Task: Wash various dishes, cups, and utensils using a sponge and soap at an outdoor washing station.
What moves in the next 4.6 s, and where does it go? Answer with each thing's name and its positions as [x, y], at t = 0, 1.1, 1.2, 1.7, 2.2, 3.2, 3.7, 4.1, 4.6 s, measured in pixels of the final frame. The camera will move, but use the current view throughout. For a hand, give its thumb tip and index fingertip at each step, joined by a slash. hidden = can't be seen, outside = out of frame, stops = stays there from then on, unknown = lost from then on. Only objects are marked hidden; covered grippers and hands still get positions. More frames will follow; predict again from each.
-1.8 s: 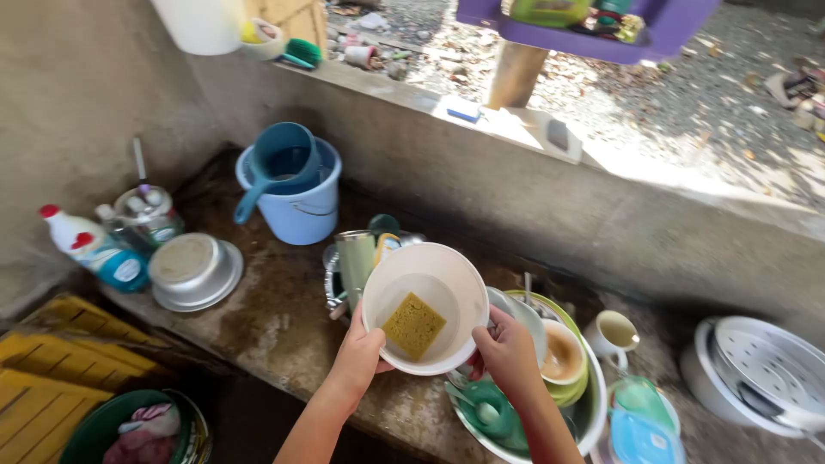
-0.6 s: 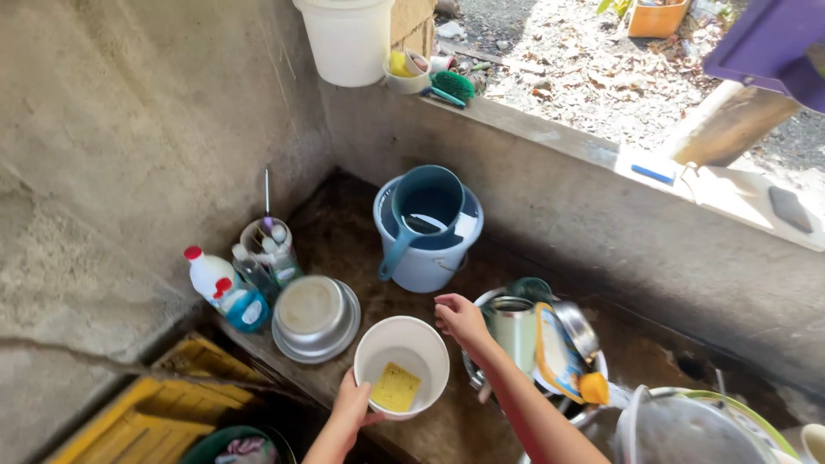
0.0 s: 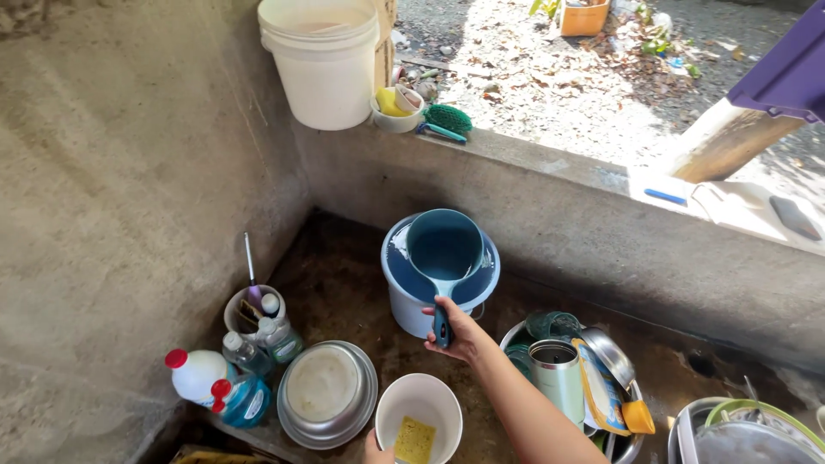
teal water dipper: [445, 249] [488, 356] [491, 367] [498, 383] [508, 365] [488, 334] [481, 249] [447, 242] [449, 248]
left hand: [397, 429]/[378, 415] [420, 370]/[420, 366] [430, 373]/[431, 370] [432, 380]/[438, 382] [431, 377]/[431, 372] [430, 380]/[432, 373] [406, 366]/[405, 379] [386, 374]/[381, 381] [372, 367]/[372, 372]
right hand: [435, 297]/[424, 311] [525, 460]/outside outside outside outside [536, 451]/[549, 443] [505, 345]/[525, 347] [464, 294]/[467, 292] [471, 290]/[464, 297]

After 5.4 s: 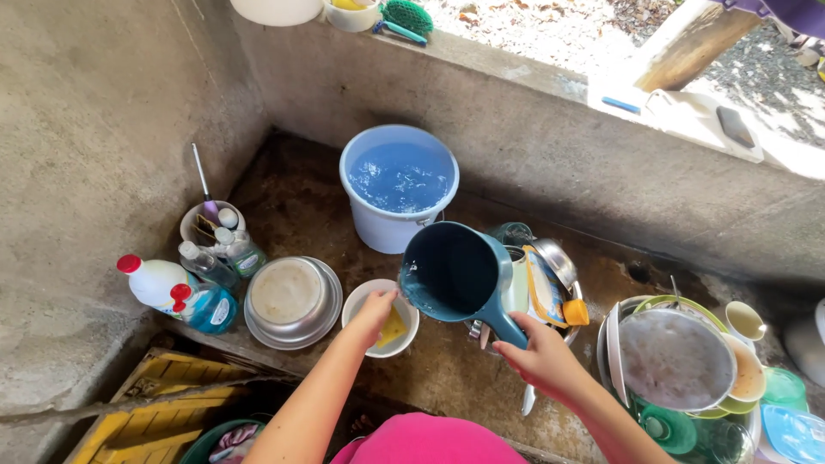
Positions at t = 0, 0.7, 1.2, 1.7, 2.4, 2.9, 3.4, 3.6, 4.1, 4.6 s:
teal water dipper: [454, 272] [459, 275] [460, 257] [458, 243] [425, 169] [388, 164] [387, 155] stops
blue dish soap bottle with red cap: [206, 307] [206, 307] [206, 307] [206, 307] [206, 307] [203, 300] [217, 302] [257, 297] [456, 252] [410, 254]
left hand: [394, 290]/[383, 289] [389, 295]/[388, 292] [392, 295]/[392, 289] [382, 289]/[381, 282] [323, 317]/[320, 315] [194, 302]/[175, 300] [185, 292]/[197, 302] [201, 272]/[217, 280] [352, 282]/[356, 278] [396, 288]/[399, 249]
right hand: [495, 347]/[495, 325] [498, 352]/[501, 338] [498, 343]/[503, 321] [497, 337]/[502, 308] [449, 212]/[441, 223] [380, 221]/[364, 234] [337, 308]/[333, 309] [324, 302]/[309, 327] [472, 233]/[469, 223] [383, 266]/[404, 227]

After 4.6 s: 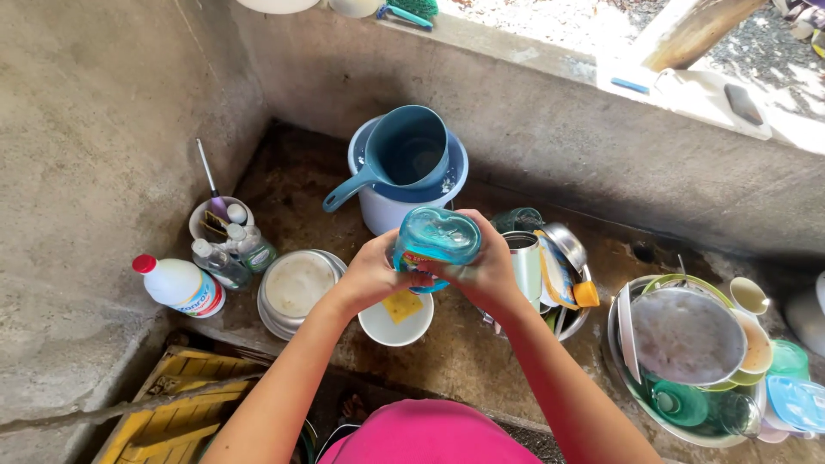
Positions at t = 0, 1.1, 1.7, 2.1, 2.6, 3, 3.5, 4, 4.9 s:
left hand: [433, 285]/[431, 245] [426, 272]/[422, 249] [429, 266]/[428, 241] [427, 259]/[428, 237] [428, 265]/[429, 246] [432, 256]/[433, 232] [440, 255]/[440, 230] [440, 264]/[441, 246] [442, 269]/[443, 254]
right hand: [421, 264]/[439, 223] [415, 261]/[434, 229] [420, 257]/[440, 224] [420, 253]/[440, 221] [419, 258]/[440, 228] [421, 257]/[448, 222] [429, 252]/[456, 222] [436, 259]/[461, 231] [434, 268]/[456, 239]

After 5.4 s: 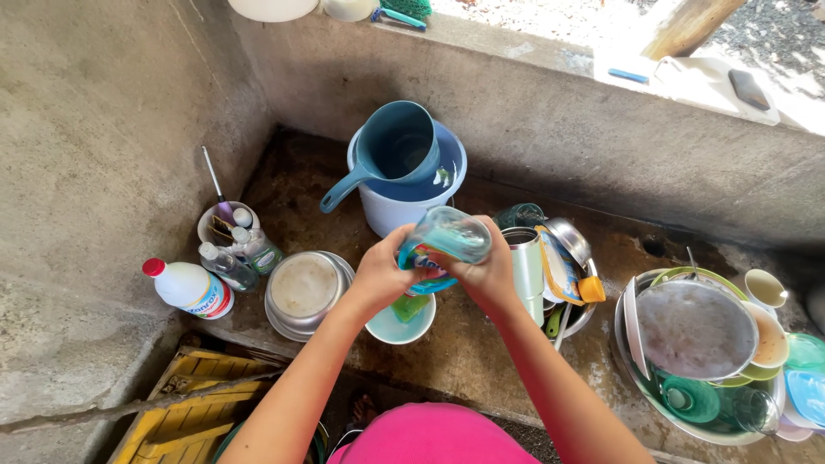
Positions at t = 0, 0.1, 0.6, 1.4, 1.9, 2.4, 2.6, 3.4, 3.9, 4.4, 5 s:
white plastic bowl: [400, 308] [400, 308] [400, 308] [400, 308] [400, 308] [400, 308] [400, 308] [397, 308] [402, 317] [456, 344] outside
blue dish soap bottle with red cap: [441, 250] [449, 252] [474, 297] [440, 310] [366, 313] [213, 308] [210, 304] [232, 301] [232, 301] [232, 301] hidden
left hand: [437, 273]/[431, 241] [424, 275]/[408, 230] [399, 282]/[391, 261] [454, 281]/[446, 234] [362, 306]/[352, 271] [199, 297]/[177, 299] [204, 290]/[186, 299] [364, 306]/[355, 293] [366, 309]/[363, 305] [417, 329]/[409, 322] [610, 432]/[598, 421]
right hand: [433, 257]/[454, 229] [448, 253]/[471, 230] [511, 286]/[503, 282] [444, 292]/[429, 294] [368, 289]/[353, 296] [279, 305]/[271, 311] [288, 301]/[279, 302] [432, 308]/[438, 298] [438, 326]/[437, 311] [500, 357]/[504, 342] outside

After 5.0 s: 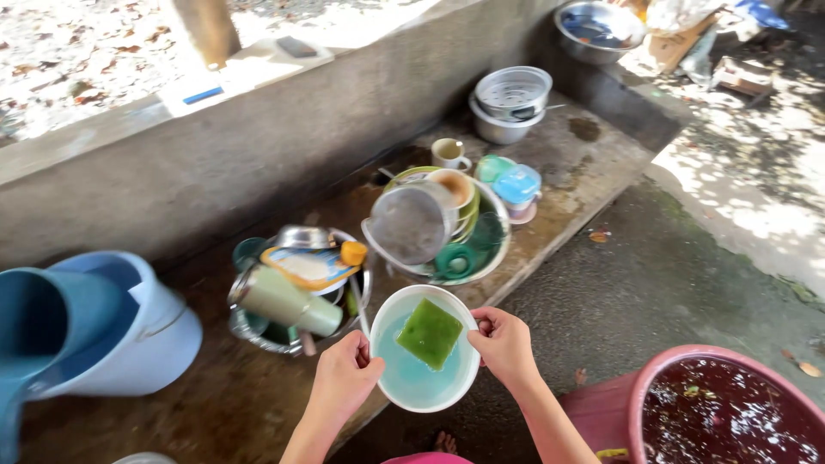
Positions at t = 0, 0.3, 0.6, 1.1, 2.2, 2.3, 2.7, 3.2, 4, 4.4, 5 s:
white plastic bowl: [425, 348] [508, 325] [560, 295] [578, 239] [547, 225] [545, 221] [539, 209] stops
yellow-green sponge: [429, 334] [429, 334] [429, 334] [429, 334] [429, 334] [429, 334] [429, 334] [532, 213] [562, 156] [557, 178] [540, 190]
clear drinking glass: [487, 233] [487, 233] [487, 233] [487, 233] [487, 233] [487, 233] [487, 233] [487, 233] [498, 221] [504, 215] [526, 195]
left hand: [376, 362]/[365, 364] [460, 332]/[449, 332] [517, 296]/[505, 294] [544, 237]/[532, 236] [527, 244]/[525, 244] [527, 241]/[525, 243] [523, 230]/[519, 232] [528, 233]/[526, 236] [510, 227]/[503, 194] [520, 224]/[501, 193] [513, 178]/[506, 184]
right hand: [470, 333]/[466, 318] [548, 314]/[541, 300] [599, 292]/[594, 281] [613, 243]/[610, 234] [563, 210]/[555, 206] [561, 205]/[552, 201] [555, 192]/[549, 189] [530, 232]/[522, 225] [544, 187]/[546, 193] [541, 213]/[548, 220] [542, 222]/[530, 203]

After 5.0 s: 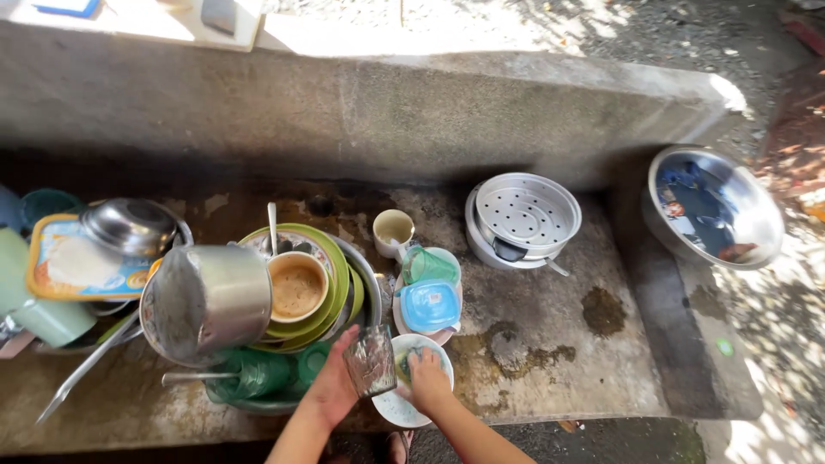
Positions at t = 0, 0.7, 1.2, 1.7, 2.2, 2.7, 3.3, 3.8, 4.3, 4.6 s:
yellow-green sponge: [410, 362] [409, 357] [381, 363] [371, 353] [405, 327] [381, 365] [396, 349] [407, 376] [405, 357] [396, 342]
clear drinking glass: [370, 361] [368, 353] [376, 352] [369, 365] [382, 366] [367, 366] [382, 354] [332, 365] [367, 373] [396, 370]
left hand: [346, 335]/[360, 328] [335, 316]/[379, 331] [362, 315]/[406, 324] [354, 330]/[395, 342] [381, 361]/[388, 361] [351, 336]/[371, 344] [391, 352]/[385, 361] [328, 347]/[317, 352] [357, 362]/[365, 366] [414, 388]/[399, 360]
right hand: [399, 395]/[413, 359] [398, 350]/[407, 346] [367, 388]/[378, 334] [373, 396]/[371, 350] [411, 336]/[414, 330] [388, 362]/[374, 366] [386, 354]/[380, 347] [420, 348]/[389, 357] [404, 344]/[399, 336] [390, 344]/[383, 333]

